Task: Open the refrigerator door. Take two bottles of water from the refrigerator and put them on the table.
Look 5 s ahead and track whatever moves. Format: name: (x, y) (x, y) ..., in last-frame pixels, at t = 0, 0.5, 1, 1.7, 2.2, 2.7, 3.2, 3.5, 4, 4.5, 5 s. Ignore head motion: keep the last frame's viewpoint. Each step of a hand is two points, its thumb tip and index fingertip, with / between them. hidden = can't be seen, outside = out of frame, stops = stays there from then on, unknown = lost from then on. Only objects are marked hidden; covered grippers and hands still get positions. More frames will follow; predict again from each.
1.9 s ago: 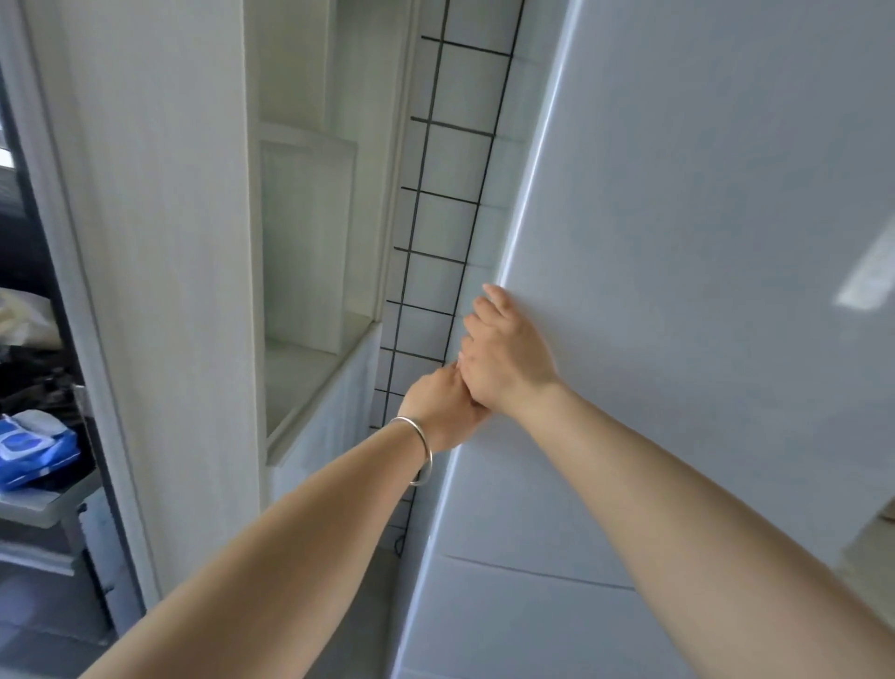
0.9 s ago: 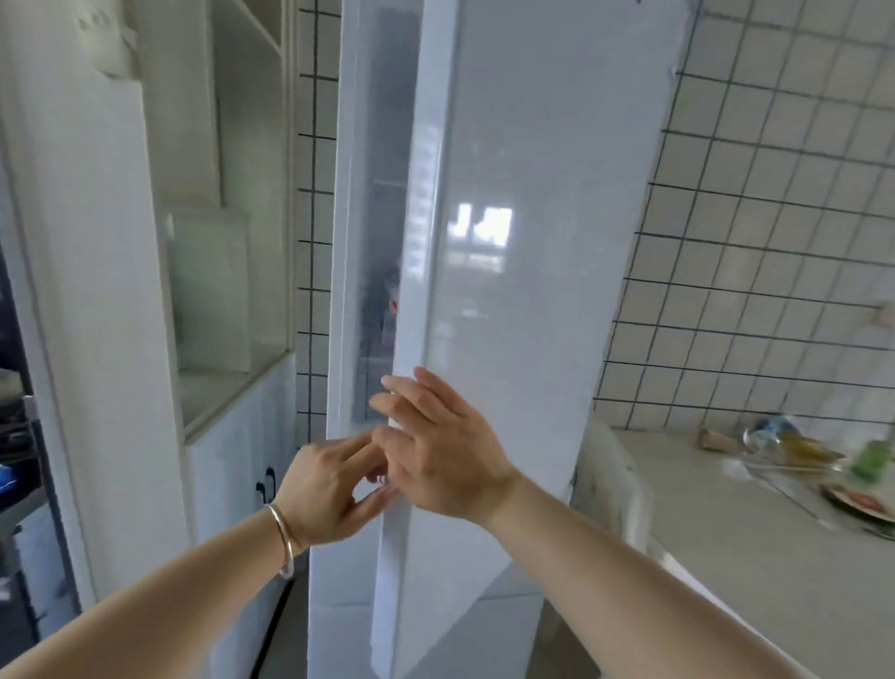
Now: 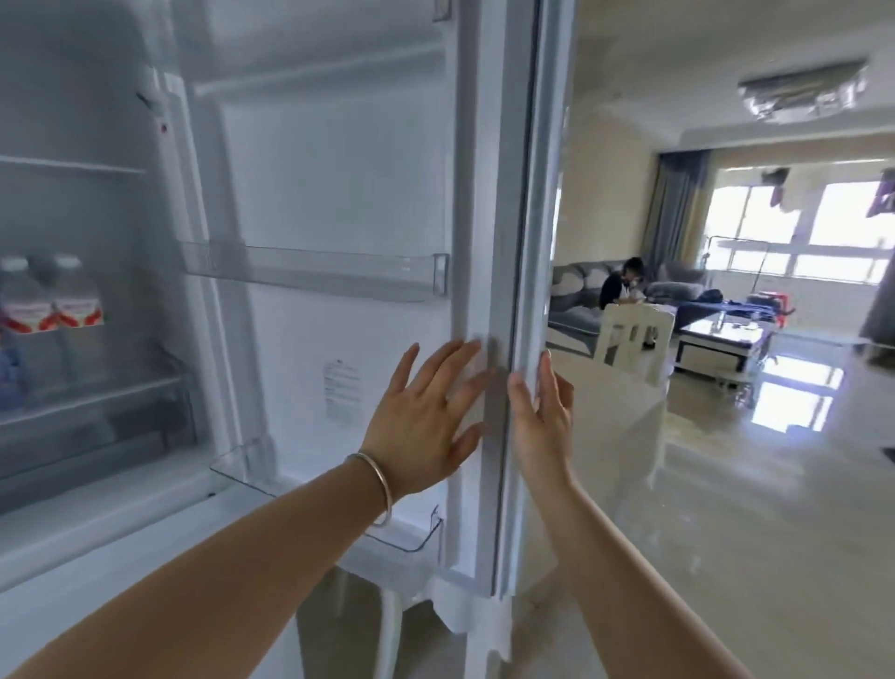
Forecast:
white refrigerator door: (364, 280) (365, 256) (340, 273) stops
red-label water bottle with white cap: hidden hidden outside outside outside outside outside (388, 444) (803, 501) (674, 372) (570, 327)
red-label water bottle with white cap: hidden hidden outside outside outside outside (108, 387) (486, 477) outside (722, 379) (595, 329)
left hand: (478, 426)/(479, 379) (495, 393)/(489, 344) (400, 402)/(399, 370) outside outside outside (19, 383)/(56, 345) (419, 461)/(412, 407) (858, 508)/(783, 482) (697, 371)/(670, 368) (583, 324)/(566, 328)
right hand: (512, 371)/(544, 347) (500, 344)/(539, 333) (463, 364)/(501, 332) (26, 407)/(59, 380) outside outside (43, 410)/(132, 356) (431, 492)/(490, 442) (845, 529)/(880, 507) (702, 382)/(714, 374) (580, 335)/(589, 327)

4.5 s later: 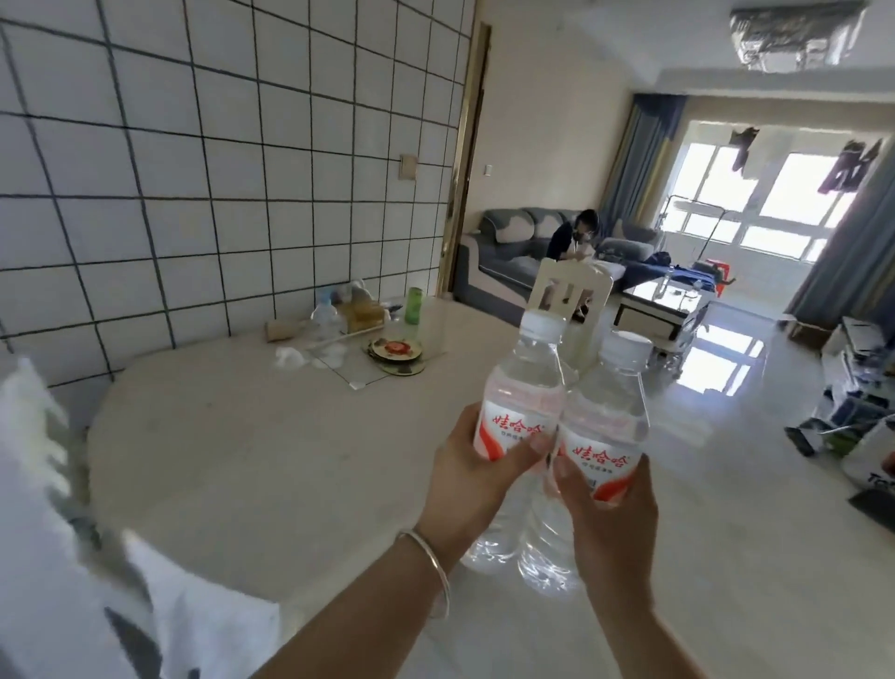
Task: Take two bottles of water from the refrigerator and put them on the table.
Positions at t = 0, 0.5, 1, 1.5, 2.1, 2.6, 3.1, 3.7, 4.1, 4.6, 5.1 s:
red-label water bottle with white cap: (513, 431) (420, 298) (252, 310) (166, 321) (153, 342) (156, 338) (156, 338) (156, 338) hidden hidden hidden
red-label water bottle with white cap: (597, 459) (460, 305) (287, 305) (200, 322) (184, 331) (186, 330) (186, 330) (186, 330) hidden hidden hidden
left hand: (549, 442)/(518, 412) (439, 297)/(420, 298) (277, 310)/(250, 313) (189, 321)/(159, 319) (176, 344)/(147, 343) (158, 349)/(104, 337) (240, 372)/(224, 364) outside/(266, 674) unknown
right hand: (554, 466)/(591, 436) (437, 311)/(454, 301) (276, 314)/(277, 310) (186, 335)/(187, 328) (169, 341)/(177, 333) (189, 320)/(200, 300) (254, 354)/(242, 331) (377, 659)/(345, 663) unknown

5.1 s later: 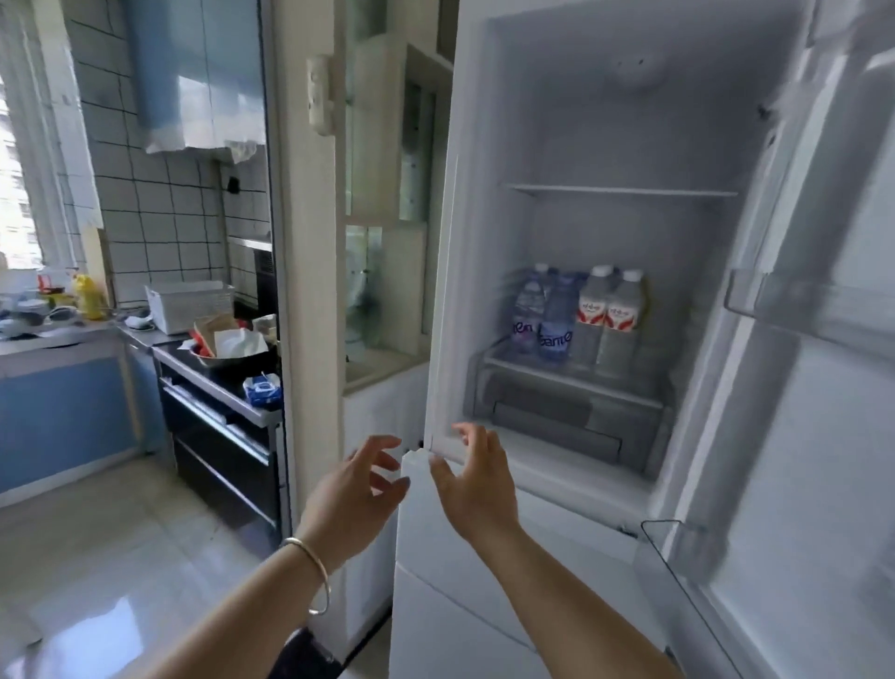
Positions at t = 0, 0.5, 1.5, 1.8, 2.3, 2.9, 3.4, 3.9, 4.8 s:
blue Ganten water bottle with colorful label: (526, 319) (526, 319) (532, 312) (529, 313) (524, 311) (511, 340) (574, 539) hidden hidden
blue Ganten water bottle: (557, 323) (557, 323) (559, 320) (555, 317) (551, 318) (540, 364) (630, 647) hidden hidden
left hand: (410, 477)/(404, 437) (511, 365)/(515, 348) (545, 293)/(538, 285) (548, 292)/(538, 294) (538, 296)/(529, 291) (531, 322)/(525, 313) (600, 513)/(634, 500) unknown
right hand: (433, 450)/(453, 423) (523, 348)/(546, 337) (551, 292)/(578, 276) (546, 286)/(565, 279) (535, 299)/(553, 288) (523, 330)/(550, 319) (618, 537)/(694, 563) unknown

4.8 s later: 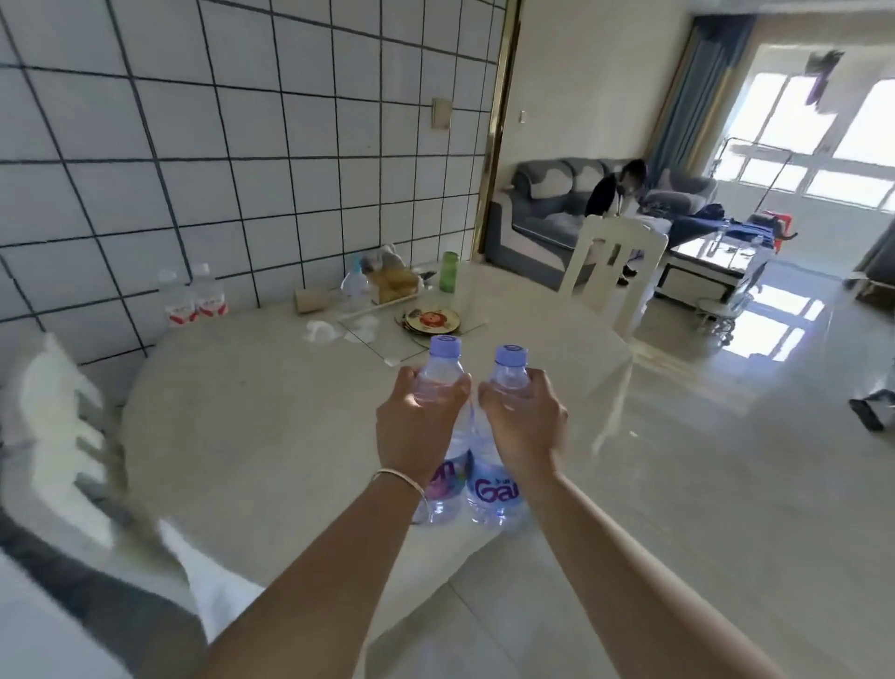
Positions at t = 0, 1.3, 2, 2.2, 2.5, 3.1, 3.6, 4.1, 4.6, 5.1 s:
blue Ganten water bottle with colorful label: (439, 431) (268, 300) (262, 306) stops
blue Ganten water bottle: (502, 437) (295, 293) (289, 303) stops
left hand: (466, 375)/(438, 377) (275, 278)/(258, 276) (269, 284)/(251, 287) (273, 289)/(253, 296) (283, 298)/(251, 308) (377, 492)/(346, 488) unknown
right hand: (483, 381)/(507, 373) (277, 279)/(286, 266) (272, 293)/(281, 281) (277, 291)/(285, 286) (299, 303)/(312, 288) (396, 465)/(363, 428) outside unknown

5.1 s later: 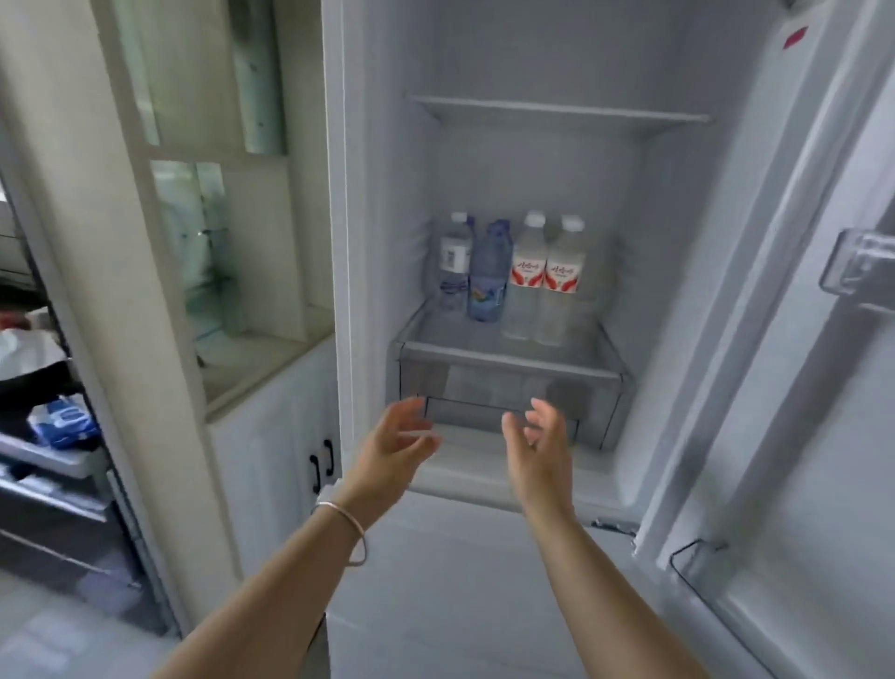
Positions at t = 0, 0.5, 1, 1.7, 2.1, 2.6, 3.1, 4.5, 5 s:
red-label water bottle with white cap: (526, 277) (526, 277) (528, 274) (468, 339) outside hidden hidden outside (854, 497)
red-label water bottle with white cap: (561, 281) (561, 281) (567, 284) (532, 353) outside hidden hidden outside outside
left hand: (439, 434)/(430, 404) (513, 301)/(510, 288) (548, 272)/(537, 271) (484, 348)/(488, 328) outside/(700, 671) unknown
right hand: (509, 413)/(530, 396) (537, 294)/(561, 286) (543, 282)/(567, 281) (485, 356)/(536, 337) outside unknown

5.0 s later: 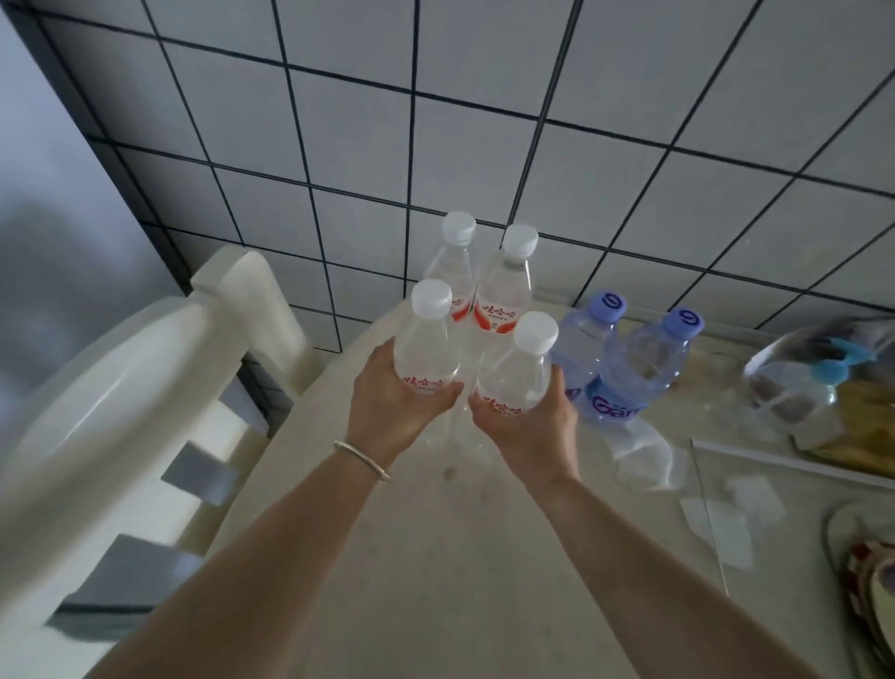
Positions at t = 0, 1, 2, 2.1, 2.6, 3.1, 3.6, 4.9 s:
red-label water bottle with white cap: (510, 392) (499, 373) (499, 373) hidden hidden hidden hidden hidden
left hand: (469, 386)/(427, 343) (433, 424)/(366, 357) unknown
right hand: (469, 397)/(520, 362) (504, 463)/(538, 407) unknown

